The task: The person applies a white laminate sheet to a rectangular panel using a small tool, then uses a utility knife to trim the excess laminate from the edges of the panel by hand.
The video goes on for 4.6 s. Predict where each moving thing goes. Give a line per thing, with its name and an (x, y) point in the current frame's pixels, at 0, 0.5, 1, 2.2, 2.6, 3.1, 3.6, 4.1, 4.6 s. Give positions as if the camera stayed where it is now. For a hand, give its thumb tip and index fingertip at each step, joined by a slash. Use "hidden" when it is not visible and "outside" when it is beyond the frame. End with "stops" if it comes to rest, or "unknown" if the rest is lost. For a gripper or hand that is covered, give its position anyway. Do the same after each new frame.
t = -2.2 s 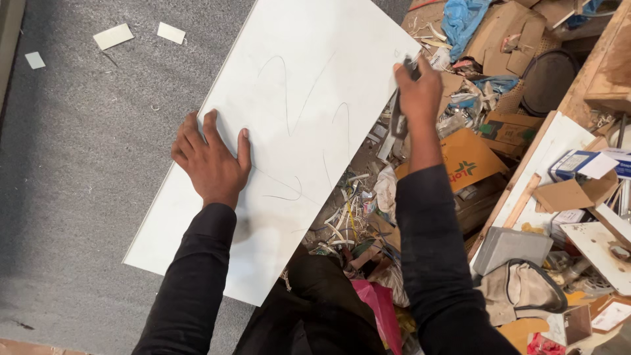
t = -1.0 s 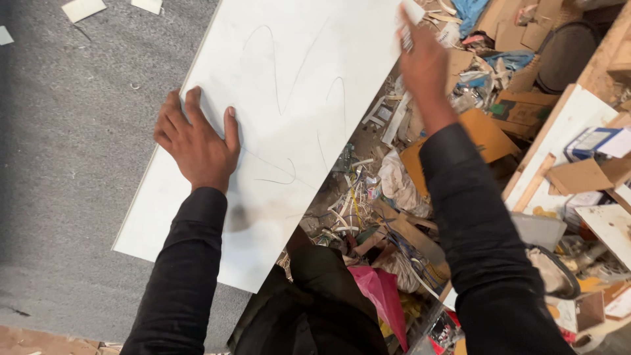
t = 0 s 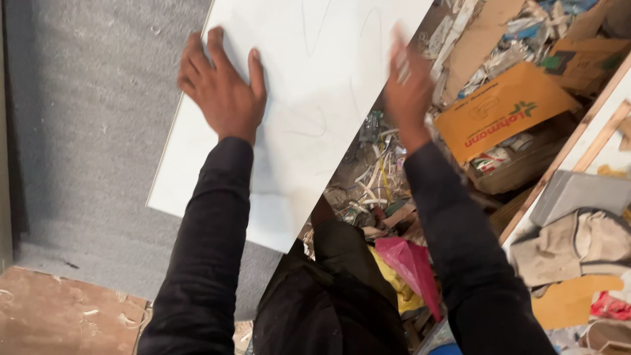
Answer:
white laminated rectangular panel: (299, 59) (231, 134) (104, 289) (271, 109) (293, 60) (298, 61) (208, 290) (208, 290) (190, 242)
slotted metal trimming blade: (399, 74) (273, 303) (327, 212) (293, 177) outside outside (286, 255) (403, 212) outside
left hand: (252, 53)/(214, 31) (211, 86)/(164, 55) (252, 244)/(223, 223) (318, 231)/(282, 229) (325, 228)/(288, 219) (319, 231)/(290, 218) (297, 288)/(293, 272) (291, 260)/(300, 250) (298, 242)/(301, 236)
right hand: (394, 53)/(403, 43) (274, 302)/(261, 294) (322, 210)/(318, 204) (289, 186)/(275, 175) outside outside (276, 248)/(282, 238) (406, 178)/(399, 191) outside

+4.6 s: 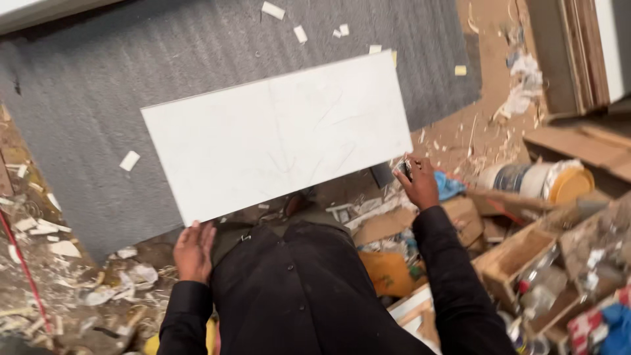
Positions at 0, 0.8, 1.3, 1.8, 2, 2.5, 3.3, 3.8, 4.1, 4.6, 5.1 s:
white laminated rectangular panel: (279, 135) (308, 131) (279, 138) (184, 179) (149, 203) (119, 220) (299, 166) (356, 177) (399, 183) (392, 182) (511, 264)
slotted metal trimming blade: (405, 170) (438, 144) (384, 159) (288, 189) (257, 205) (211, 222) (438, 124) (460, 153) (485, 149) (477, 139) (379, 186)
left hand: (196, 225)/(200, 224) (195, 239)/(201, 236) (199, 234)/(200, 233) (188, 239)/(198, 233) (174, 243)/(194, 235) (174, 241)/(194, 231) (207, 228)/(207, 225) (211, 234)/(218, 227) (213, 231)/(202, 233) (238, 209)/(226, 198) (321, 188)/(321, 200)
right hand: (396, 173)/(406, 158) (414, 159)/(405, 146) (363, 173)/(351, 162) (269, 209)/(254, 200) (236, 224)/(220, 215) (190, 241)/(178, 227) (421, 120)/(434, 121) (448, 134)/(447, 131) (482, 124)/(476, 113) (470, 119)/(470, 110) (350, 202)/(375, 172)

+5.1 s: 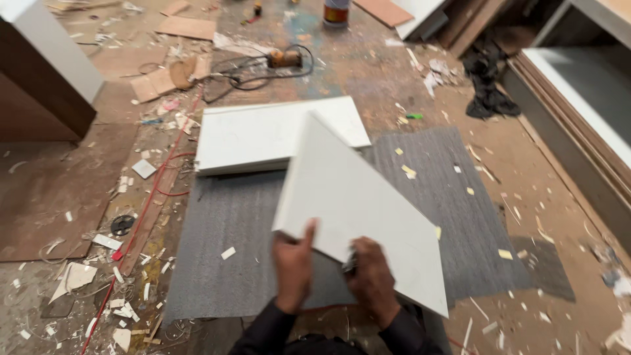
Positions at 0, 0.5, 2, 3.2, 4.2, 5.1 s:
white laminated rectangular panel: (355, 207) (438, 130) (347, 247) (331, 220) (313, 228) (304, 232)
slotted metal trimming blade: (351, 262) (477, 139) (388, 310) (222, 253) (240, 245) (246, 270)
left hand: (312, 225)/(311, 239) (332, 249)/(342, 236) (264, 211)/(256, 218) (305, 195)/(306, 180) (312, 202)/(313, 186) (313, 209)/(312, 192)
right hand: (331, 270)/(349, 247) (447, 146)/(473, 140) (395, 288)/(395, 289) (243, 253)/(250, 252) (258, 251)/(264, 255) (263, 282)/(260, 285)

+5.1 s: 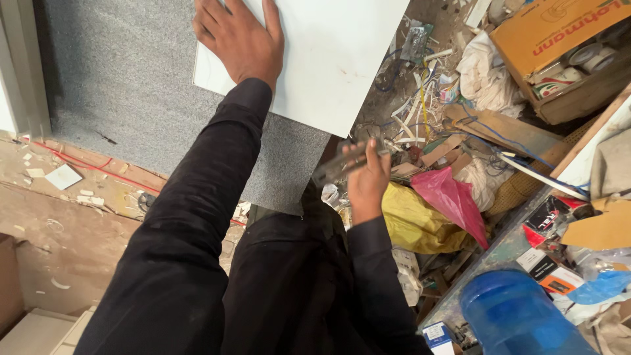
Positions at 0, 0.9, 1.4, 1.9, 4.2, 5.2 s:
white laminated rectangular panel: (311, 39) (323, 18) outside outside outside outside
slotted metal trimming blade: (345, 163) (345, 147) (399, 34) (396, 126) (353, 83) (371, 23)
left hand: outside outside (305, 16)/outside (298, 4)/outside outside outside
right hand: (374, 142)/(372, 145) (368, 125)/(369, 131) (437, 3)/(434, 13) (417, 84)/(408, 92) (370, 69)/(374, 72) outside/(398, 0)

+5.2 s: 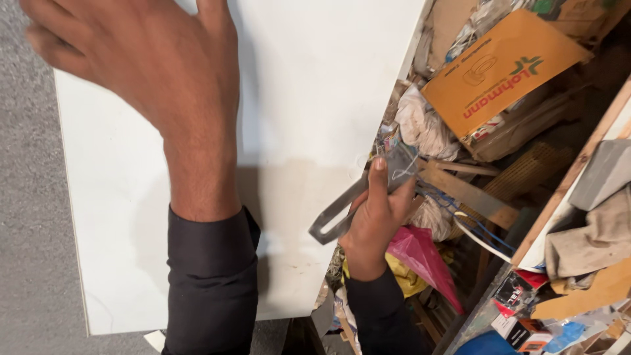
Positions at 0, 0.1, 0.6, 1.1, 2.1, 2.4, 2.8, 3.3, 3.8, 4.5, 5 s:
white laminated rectangular panel: (256, 108) (256, 107) (233, 81) (204, 18) (187, 81) (175, 90) (183, 116) (187, 138) (188, 121) (180, 126) (194, 134)
slotted metal trimming blade: (360, 195) (364, 182) (389, 83) outside outside outside outside outside outside (293, 285) outside
left hand: outside outside outside outside (172, 18)/outside (215, 181)/(130, 142) (206, 187)/(122, 161) (194, 195)/(125, 170) (198, 196)/(134, 172) (198, 195)/(132, 169) (201, 200)/(138, 176)
right hand: (381, 160)/(383, 157) (383, 145)/(384, 145) (417, 30)/(430, 16) outside outside outside outside (312, 345)/(304, 341) outside (297, 272)/(307, 263) outside

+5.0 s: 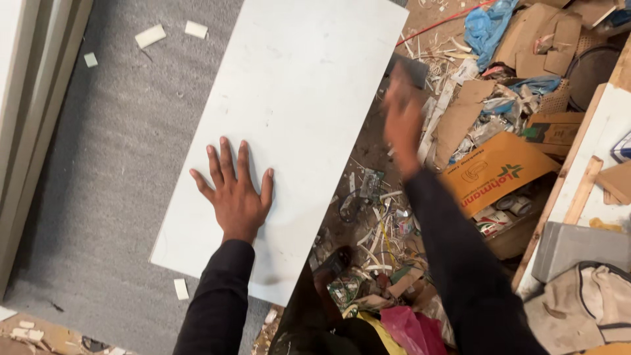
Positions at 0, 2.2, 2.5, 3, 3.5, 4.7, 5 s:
white laminated rectangular panel: (283, 133) hidden (314, 153) (337, 127) (325, 123) (296, 135) (258, 165)
slotted metal trimming blade: (392, 94) (314, 311) (310, 296) (367, 211) (483, 25) (431, 237) (464, 255)
right hand: (388, 101)/(392, 91) (310, 315)/(304, 296) (306, 299)/(298, 276) (357, 213)/(343, 198) (481, 9)/(479, 21) (427, 222)/(420, 216) (465, 204)/(448, 217)

